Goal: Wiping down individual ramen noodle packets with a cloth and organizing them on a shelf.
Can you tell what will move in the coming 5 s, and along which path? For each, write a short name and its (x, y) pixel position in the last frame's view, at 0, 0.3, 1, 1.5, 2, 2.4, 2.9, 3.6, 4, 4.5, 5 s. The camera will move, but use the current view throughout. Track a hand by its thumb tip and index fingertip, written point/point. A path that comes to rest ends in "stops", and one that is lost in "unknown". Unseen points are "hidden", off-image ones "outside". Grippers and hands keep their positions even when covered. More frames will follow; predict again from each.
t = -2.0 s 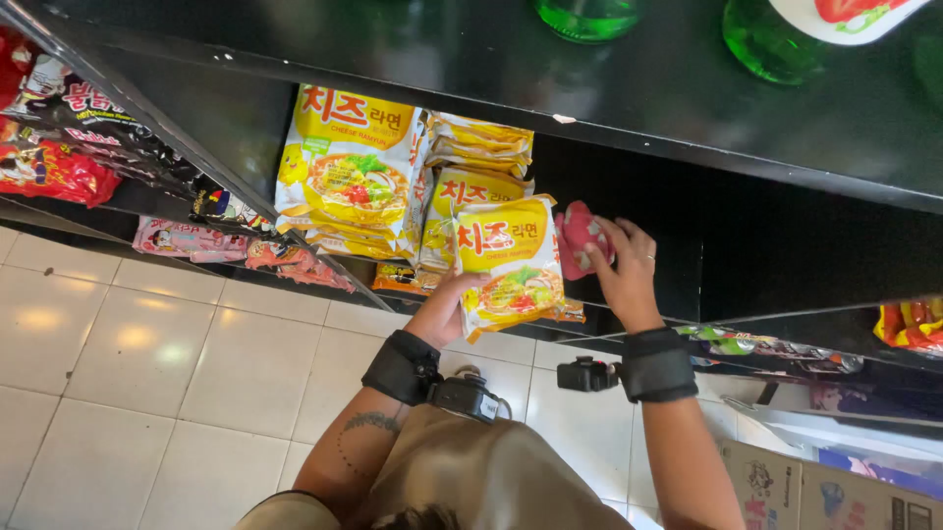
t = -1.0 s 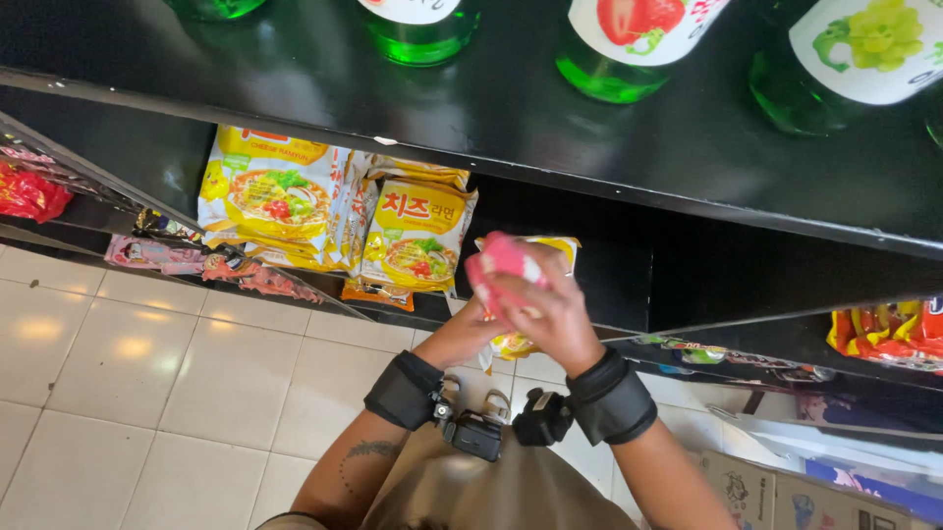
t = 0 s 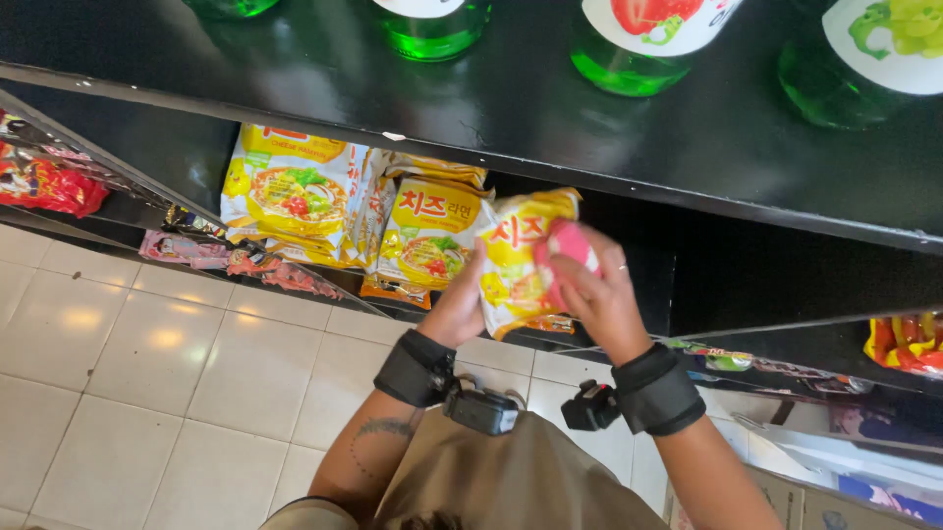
pink cloth with white flowers: (569, 258) (543, 248) (609, 234) (586, 256) (546, 242) (544, 276) (558, 263) (547, 294) (533, 282) (577, 269) (599, 264)
yellow cheese ramen packet: (528, 262) (539, 286) (529, 270) (548, 271) (527, 301) (499, 253) (507, 265) (508, 288) (518, 336) (505, 325) (610, 361)
left hand: (477, 238)/(529, 237) (498, 256)/(545, 255) (471, 244)/(521, 245) (527, 253)/(543, 232) (510, 256)/(541, 253) (449, 221)/(511, 208) (477, 228)/(512, 218) (473, 257)/(520, 248) (491, 295)/(530, 287) (476, 312)/(510, 303) (591, 368)/(580, 296)
right hand: (561, 287)/(549, 263) (537, 279)/(525, 259) (607, 239)/(604, 213) (582, 272)/(593, 244) (537, 272)/(527, 241) (539, 297)/(531, 272) (552, 287)/(539, 258) (542, 324)/(526, 300) (529, 312)/(510, 291) (572, 280)/(572, 251) (627, 373)/(655, 337)

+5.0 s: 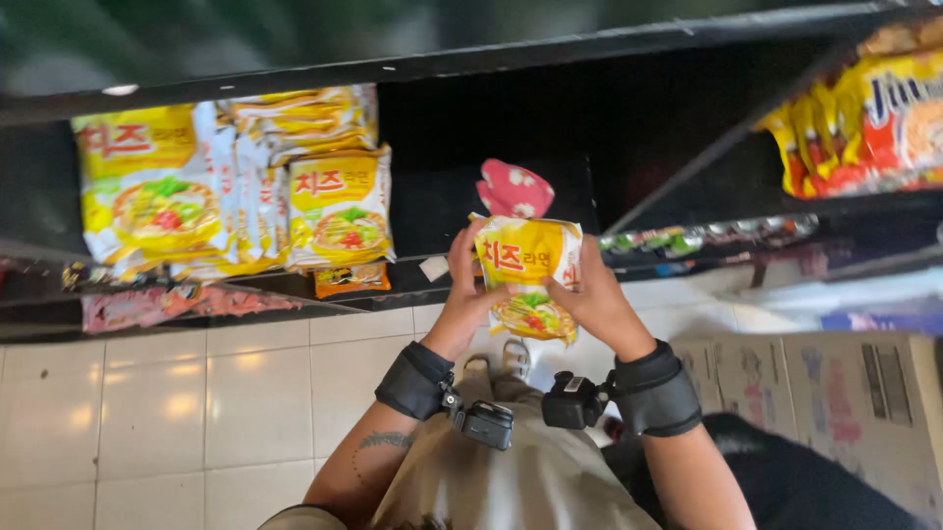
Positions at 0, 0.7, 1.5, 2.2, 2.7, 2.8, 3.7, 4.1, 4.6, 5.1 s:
yellow cheese ramen packet: (528, 275) (723, 228) (695, 91) (706, 59) (702, 55) (705, 56) hidden hidden hidden hidden
yellow cheese ramen packet: (339, 208) (339, 208) (339, 208) (339, 208) (339, 208) (339, 208) (339, 208) (320, 201) (313, 197) (367, 244)
left hand: (513, 289)/(479, 223) (670, 246)/(672, 225) (673, 166)/(665, 94) (624, 93)/(647, 40) (609, 93)/(641, 35) (642, 104)/(644, 39) (435, 268)/(432, 236) (313, 259)/(286, 230) (320, 262)/(300, 234) (338, 260)/(351, 230)
right hand: (545, 281)/(563, 238) (772, 258)/(813, 205) (733, 70)/(734, 45) (676, 133)/(681, 36) (677, 115)/(676, 27) (682, 120)/(681, 29) (464, 261)/(446, 253) (349, 212)/(368, 183) (337, 215)/(365, 196) (406, 245)/(415, 221)

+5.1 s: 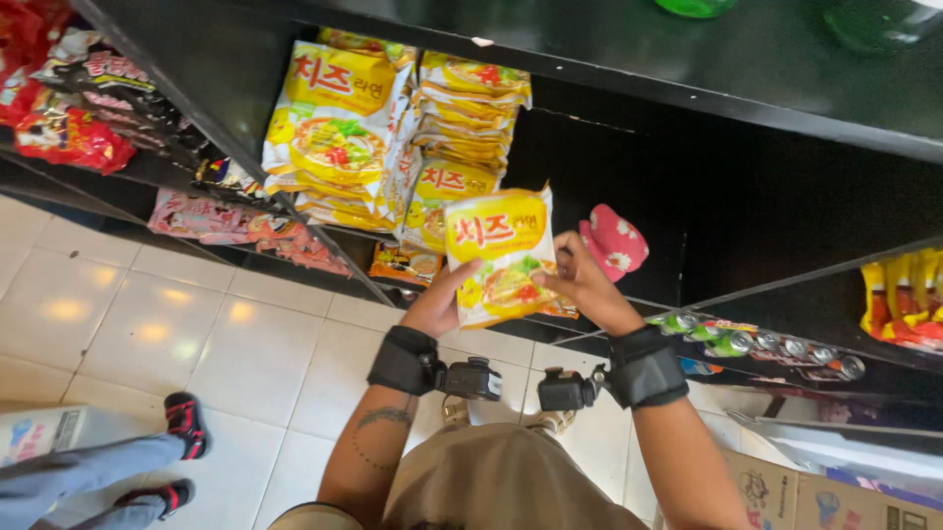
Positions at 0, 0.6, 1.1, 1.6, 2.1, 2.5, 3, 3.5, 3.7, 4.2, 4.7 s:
pink cloth with white flowers: (613, 241) (610, 243) (587, 239) (587, 231) (545, 241) (506, 282) (495, 296) (583, 248) (543, 276) (530, 253) (497, 266)
yellow cheese ramen packet: (502, 258) (531, 263) (541, 283) (540, 281) (536, 291) (535, 279) (518, 273) (522, 283) (513, 291) (508, 310) (507, 324)
left hand: (476, 263)/(488, 239) (519, 278)/(510, 232) (529, 307)/(525, 246) (521, 312)/(519, 239) (498, 261)/(529, 259) (473, 258)/(520, 250) (448, 258)/(500, 245) (482, 276)/(512, 264) (499, 268)/(533, 260) (495, 271)/(517, 256) (473, 275)/(505, 258)
right hand: (538, 271)/(551, 252) (613, 268)/(619, 244) (574, 258)/(577, 221) (576, 255)/(572, 228) (535, 286)/(520, 257) (507, 327)/(482, 305) (497, 330)/(474, 314) (577, 267)/(577, 239) (551, 290)/(546, 257) (521, 287)/(508, 269) (495, 303)/(477, 285)

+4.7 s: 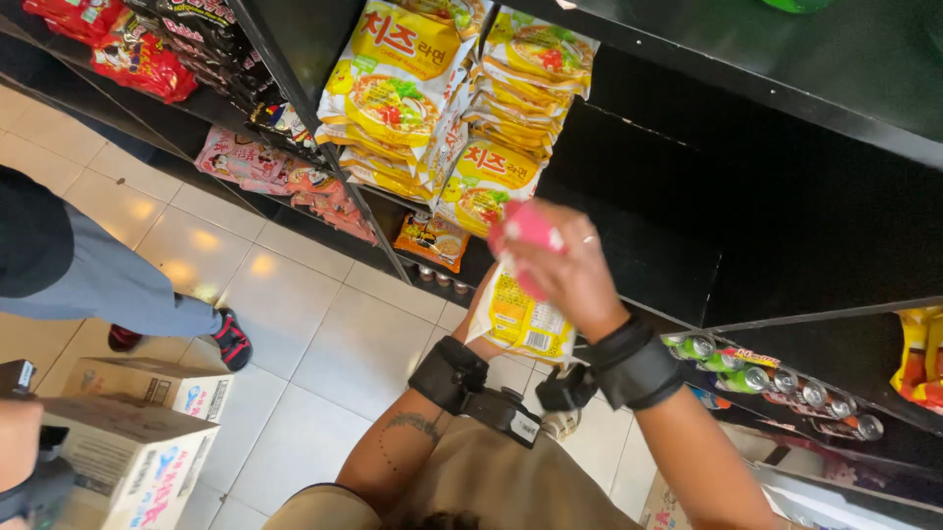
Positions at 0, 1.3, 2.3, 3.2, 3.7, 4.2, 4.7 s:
pink cloth with white flowers: (528, 240) (590, 234) (615, 230) stops
yellow cheese ramen packet: (526, 305) (519, 281) (702, 412) (920, 262) (860, 195) hidden hidden
left hand: (501, 250)/(535, 240) (497, 246)/(531, 242) (669, 392)/(682, 382) (841, 299)/(850, 247) (809, 284)/(773, 236) (762, 248)/(780, 229) (779, 268)/(788, 254)
right hand: (518, 279)/(504, 256) (577, 249)/(572, 224) (719, 441)/(766, 418) (941, 320)/outside (872, 210)/(897, 164) (775, 238)/(783, 197) (808, 245)/(809, 201)

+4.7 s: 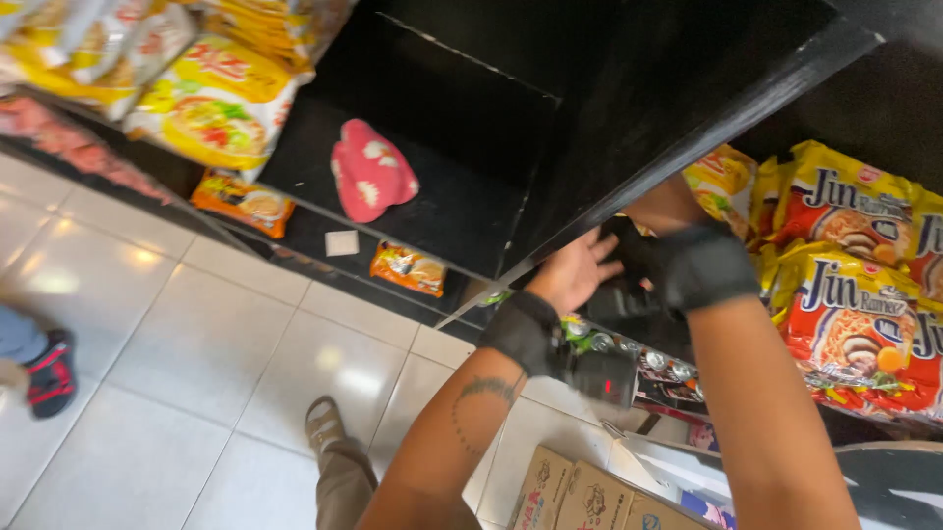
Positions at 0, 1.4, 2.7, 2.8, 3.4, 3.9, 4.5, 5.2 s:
pink cloth with white flowers: (371, 171) (371, 171) (341, 150) (240, 138) (198, 147) (291, 224) (337, 166) (384, 177)
yellow cheese ramen packet: (214, 103) (266, 112) (260, 165) (256, 168) (299, 224) (250, 187) (275, 195) (279, 199)
left hand: (580, 217)/(598, 205) (223, 168)/(245, 166) (283, 214)/(306, 183) (288, 220)/(310, 185) (311, 266)/(335, 225) (281, 226)/(301, 192) (268, 178)/(329, 184) (280, 222)/(318, 199)
right hand: (602, 192)/(604, 145) (312, 163)/(359, 123) (342, 183)/(358, 146) (253, 193)/(241, 141) (225, 200)/(190, 158) (305, 271)/(280, 242) (338, 191)/(335, 147) (391, 194)/(398, 151)

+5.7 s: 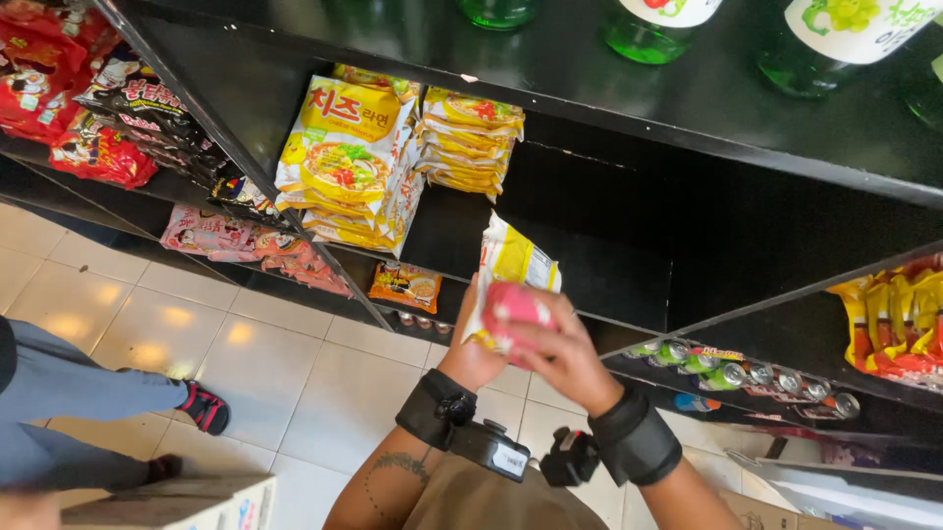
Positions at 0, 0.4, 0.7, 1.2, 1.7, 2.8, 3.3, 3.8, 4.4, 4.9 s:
pink cloth with white flowers: (514, 317) (530, 253) (500, 312) (536, 282) (502, 267) (550, 248) (555, 239) stops
yellow cheese ramen packet: (513, 280) (509, 321) (493, 292) (476, 294) (484, 315) (474, 303) (638, 391) (775, 418) (878, 225) (852, 218)
left hand: (475, 279)/(516, 272) (477, 293)/(519, 284) (449, 270)/(499, 261) (453, 271)/(494, 263) (465, 279)/(503, 269) (451, 281)/(472, 260) (612, 402)/(597, 348) (757, 441)/(749, 404) (768, 267)/(826, 216) (737, 198)/(798, 178)
right hand: (516, 354)/(504, 325) (524, 287)/(512, 255) (496, 356)/(481, 331) (529, 306)/(519, 280) (495, 289)/(483, 266) (536, 277)/(541, 254) (648, 420)/(665, 363) (831, 432)/(793, 415) (882, 248)/(933, 212) (866, 236)/(884, 200)

